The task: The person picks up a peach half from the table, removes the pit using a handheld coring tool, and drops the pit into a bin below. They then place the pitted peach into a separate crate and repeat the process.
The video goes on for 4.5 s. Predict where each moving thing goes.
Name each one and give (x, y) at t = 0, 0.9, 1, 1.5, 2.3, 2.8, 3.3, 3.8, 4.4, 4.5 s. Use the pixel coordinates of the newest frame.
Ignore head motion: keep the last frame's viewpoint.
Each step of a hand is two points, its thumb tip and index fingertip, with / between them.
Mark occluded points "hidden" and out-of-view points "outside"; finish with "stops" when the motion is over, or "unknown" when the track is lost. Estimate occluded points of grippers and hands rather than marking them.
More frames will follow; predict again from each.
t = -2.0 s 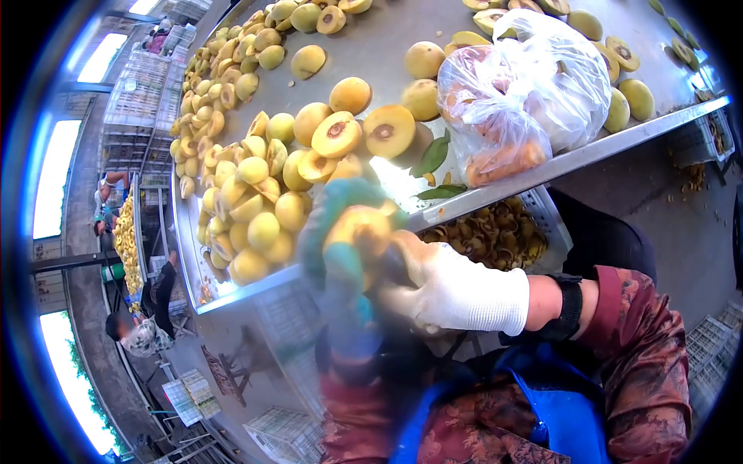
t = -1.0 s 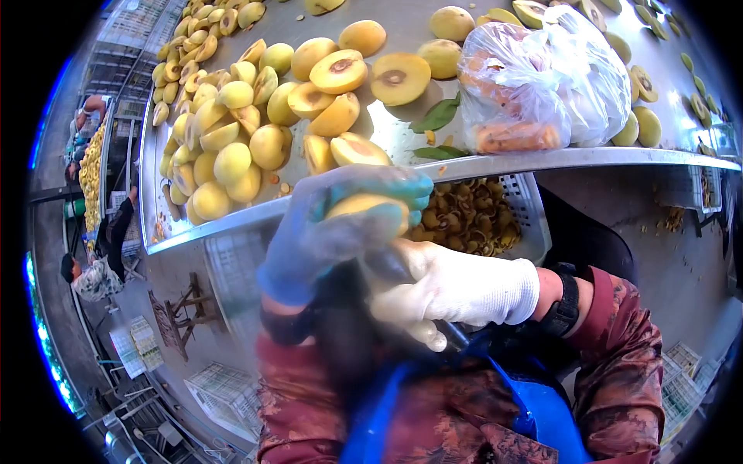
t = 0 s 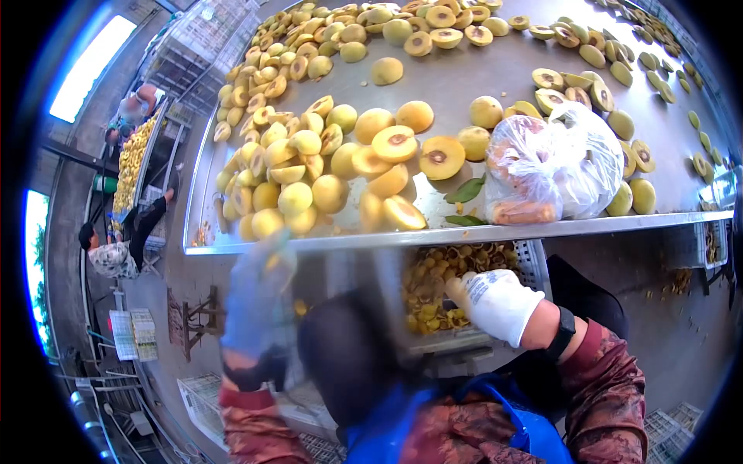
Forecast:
black-handled coring tool: (436, 280) (477, 213) (472, 216) (437, 239) (425, 265) (418, 280) (414, 287) (417, 287) stops
yellow peach half: (389, 181) (411, 215) (422, 225) (397, 226) (406, 240) (409, 248) (414, 255) (414, 249) (418, 247) (417, 253)
left hand: (271, 256)/(275, 230) (386, 235)/(416, 192) (404, 253)/(421, 200) (360, 201)/(395, 183) (396, 236)/(402, 203) (391, 225)/(413, 214) (409, 232)/(418, 221) (418, 234)/(423, 227) (420, 236)/(430, 220) (429, 246)/(435, 232)
right hand: (465, 303)/(462, 297) (453, 218)/(450, 216) (445, 221)/(440, 219) (419, 255)/(434, 227) (433, 245)/(419, 274) (412, 297)/(418, 270) (409, 304)/(421, 282) (405, 304)/(411, 286) (409, 305)/(416, 285) (411, 311)/(419, 291)

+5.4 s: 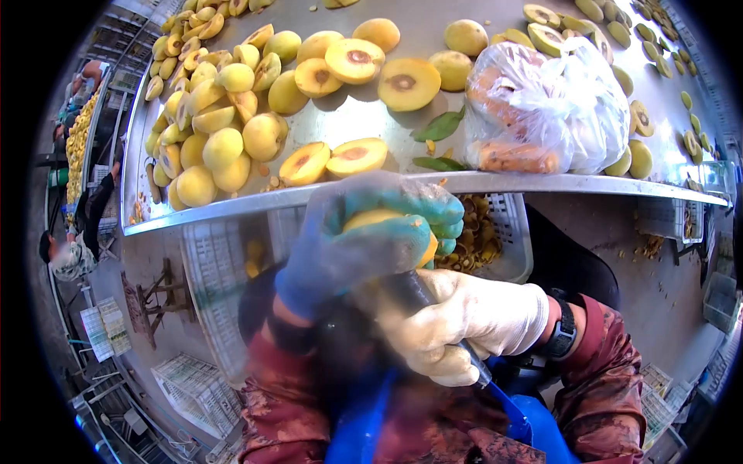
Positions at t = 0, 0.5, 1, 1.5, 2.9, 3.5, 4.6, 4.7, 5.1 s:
black-handled coring tool: (416, 298) (418, 304) (409, 285) hidden hidden (411, 215) (416, 259) (403, 287) (432, 273)
yellow peach half: (391, 235) (391, 231) (398, 214) (294, 181) hidden hidden hidden hidden hidden
yellow peach half: (304, 164) (304, 164) (304, 164) hidden (241, 143) (347, 164) (398, 203) (397, 208) (279, 217)
left hand: (417, 245)/(433, 212) (431, 261)/(444, 215) (375, 188)/(409, 148) (204, 150)/(308, 115) (215, 127)/(261, 89) (278, 117)/(353, 93) (374, 152)/(414, 154) (357, 146)/(406, 143) (228, 186)/(263, 136)
right hand: (402, 340)/(413, 343) (405, 347)/(416, 347) (398, 332)/(409, 336) (431, 265)/(421, 251) (419, 251)/(425, 217) (396, 234)/(409, 195) (395, 304)/(407, 304) (403, 321)/(402, 304) (451, 269)/(447, 262)

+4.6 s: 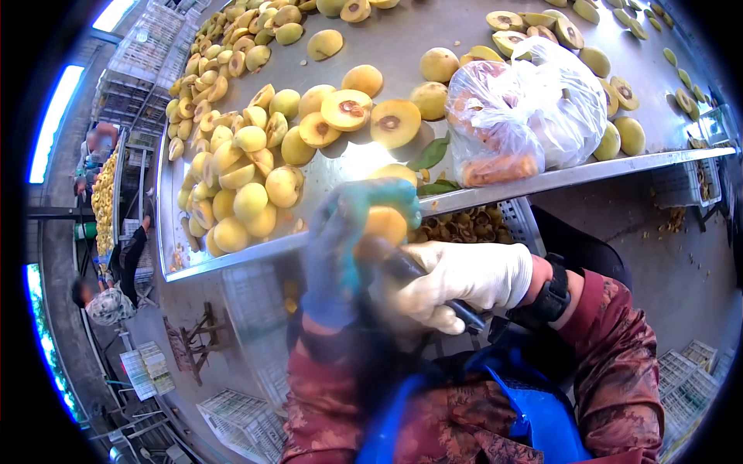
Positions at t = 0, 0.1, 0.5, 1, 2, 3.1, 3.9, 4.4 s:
black-handled coring tool: (409, 271) (403, 296) (441, 284) (429, 268) (394, 222) (384, 267) (397, 279) (406, 291)
yellow peach half: (382, 230) (383, 233) (299, 252) hidden hidden hidden hidden hidden
yellow peach half: (392, 176) (392, 176) (392, 176) (387, 185) (356, 209) (358, 235) (383, 238) (400, 254)
left hand: (353, 197)/(394, 188) (342, 194)/(388, 180) (258, 233)/(279, 192) (380, 191)/(350, 162) (299, 186)/(345, 151) (335, 219)/(362, 193) (369, 228)/(376, 203) (382, 256)/(394, 222)
right hand: (394, 309)/(408, 310) (404, 323)/(406, 311) (456, 278)/(454, 273) (455, 295)/(456, 287) (389, 240)/(401, 220) (378, 291)/(389, 260) (386, 309)/(395, 297) (391, 329)/(410, 324)

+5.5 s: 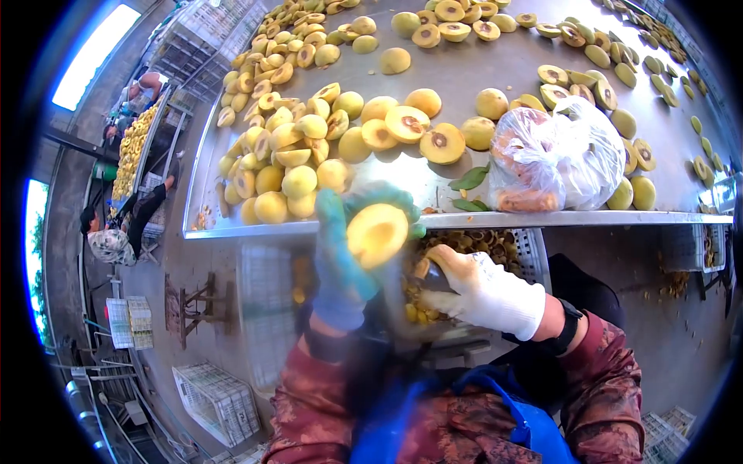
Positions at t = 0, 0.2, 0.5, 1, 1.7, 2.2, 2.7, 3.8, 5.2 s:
black-handled coring tool: (431, 274) (427, 270) (431, 268) hidden hidden (467, 192) (439, 218) (429, 234) (426, 271)
yellow peach half: (377, 234) (412, 242) (418, 243) (327, 256) hidden hidden hidden hidden hidden
yellow peach half: (407, 123) (407, 123) (407, 123) (407, 123) (410, 126) (397, 192) hidden (414, 214) (425, 229)
left hand: (316, 194)/(393, 194) (362, 203)/(424, 204) (377, 211)/(423, 207) (325, 245)/(322, 228) (408, 144)/(408, 110) (397, 197)/(396, 152) (410, 191)/(440, 184) (365, 195)/(410, 173) (424, 221)/(437, 204)
right hand: (428, 298)/(430, 271) (423, 281)/(429, 272) (436, 262)/(439, 276) (456, 276)/(451, 265) (451, 291)/(454, 270) (450, 211)/(458, 177) (458, 227)/(443, 205) (436, 221)/(427, 240) (421, 291)/(429, 270)

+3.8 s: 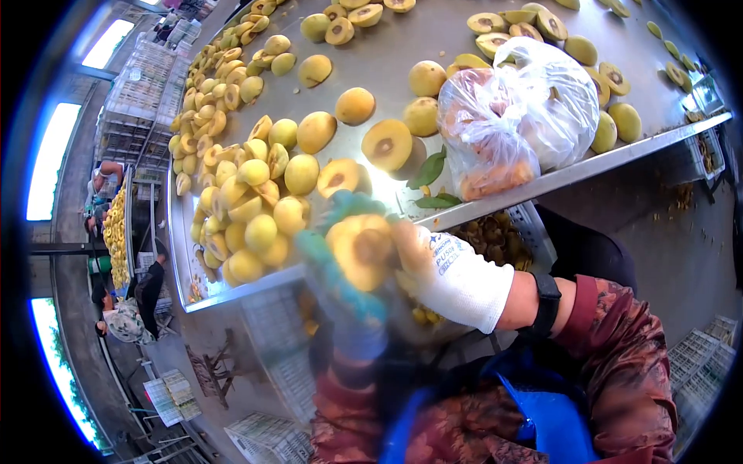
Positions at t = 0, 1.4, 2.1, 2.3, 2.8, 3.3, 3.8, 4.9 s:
black-handled coring tool: (392, 258) (404, 293) (419, 315) (407, 295) (403, 281) (398, 267) (394, 254) (407, 276)
yellow peach half: (360, 251) (381, 261) (386, 273) (380, 254) (276, 313) hidden hidden hidden
yellow peach half: (340, 180) (340, 180) (340, 180) (340, 180) (340, 180) (348, 182) (360, 234) (393, 246)
left hand: (299, 253)/(345, 202) (373, 256)/(390, 222) (366, 270)/(407, 231) (337, 238)/(386, 206) (259, 299)/(250, 279) (348, 189)/(337, 160) (321, 211)/(353, 192) (372, 215)/(388, 210)
right hand: (392, 244)/(395, 260) (402, 319)/(409, 288) (414, 346)/(430, 345) (399, 332)/(404, 322) (465, 290)/(451, 282) (427, 300)/(421, 275) (389, 270)/(400, 250) (400, 296)/(416, 292)

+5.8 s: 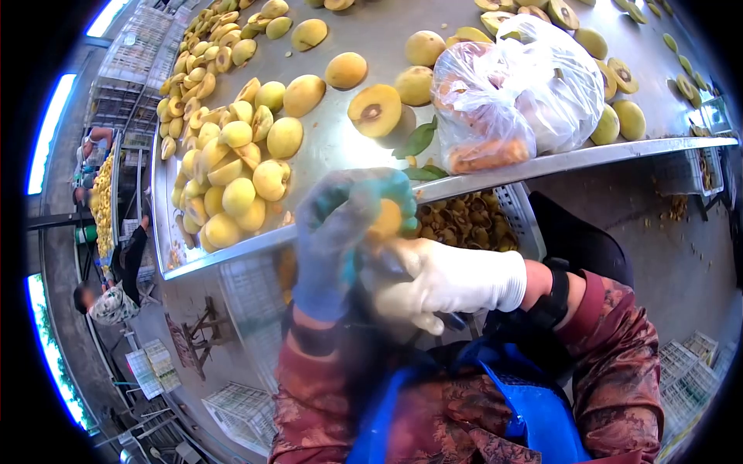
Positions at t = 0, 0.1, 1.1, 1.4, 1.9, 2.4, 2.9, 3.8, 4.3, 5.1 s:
black-handled coring tool: (390, 266) (393, 281) (413, 219) (418, 204) (386, 206) (376, 217) (371, 228) (364, 255) (374, 258) (372, 265)
large yellow peach half: (375, 110) (375, 110) (390, 112) (357, 121) (335, 198) (336, 209) (339, 218) (337, 234) (349, 224) (353, 228)
left hand: (355, 189)/(381, 179) (361, 196)/(389, 179) (383, 117)/(387, 76) (349, 122)/(346, 89) (289, 189)/(318, 159) (274, 199)/(318, 159) (286, 203)/(326, 166) (306, 233)/(313, 203) (309, 220)/(332, 180) (345, 222)/(340, 197)
right hand: (379, 306)/(389, 297) (385, 324)/(408, 316) (419, 297)/(417, 287) (394, 234)/(406, 199) (371, 238)/(389, 200) (369, 236)/(381, 214) (367, 221)/(375, 231) (367, 282)/(365, 249) (364, 281)/(372, 247) (365, 294)/(372, 270)

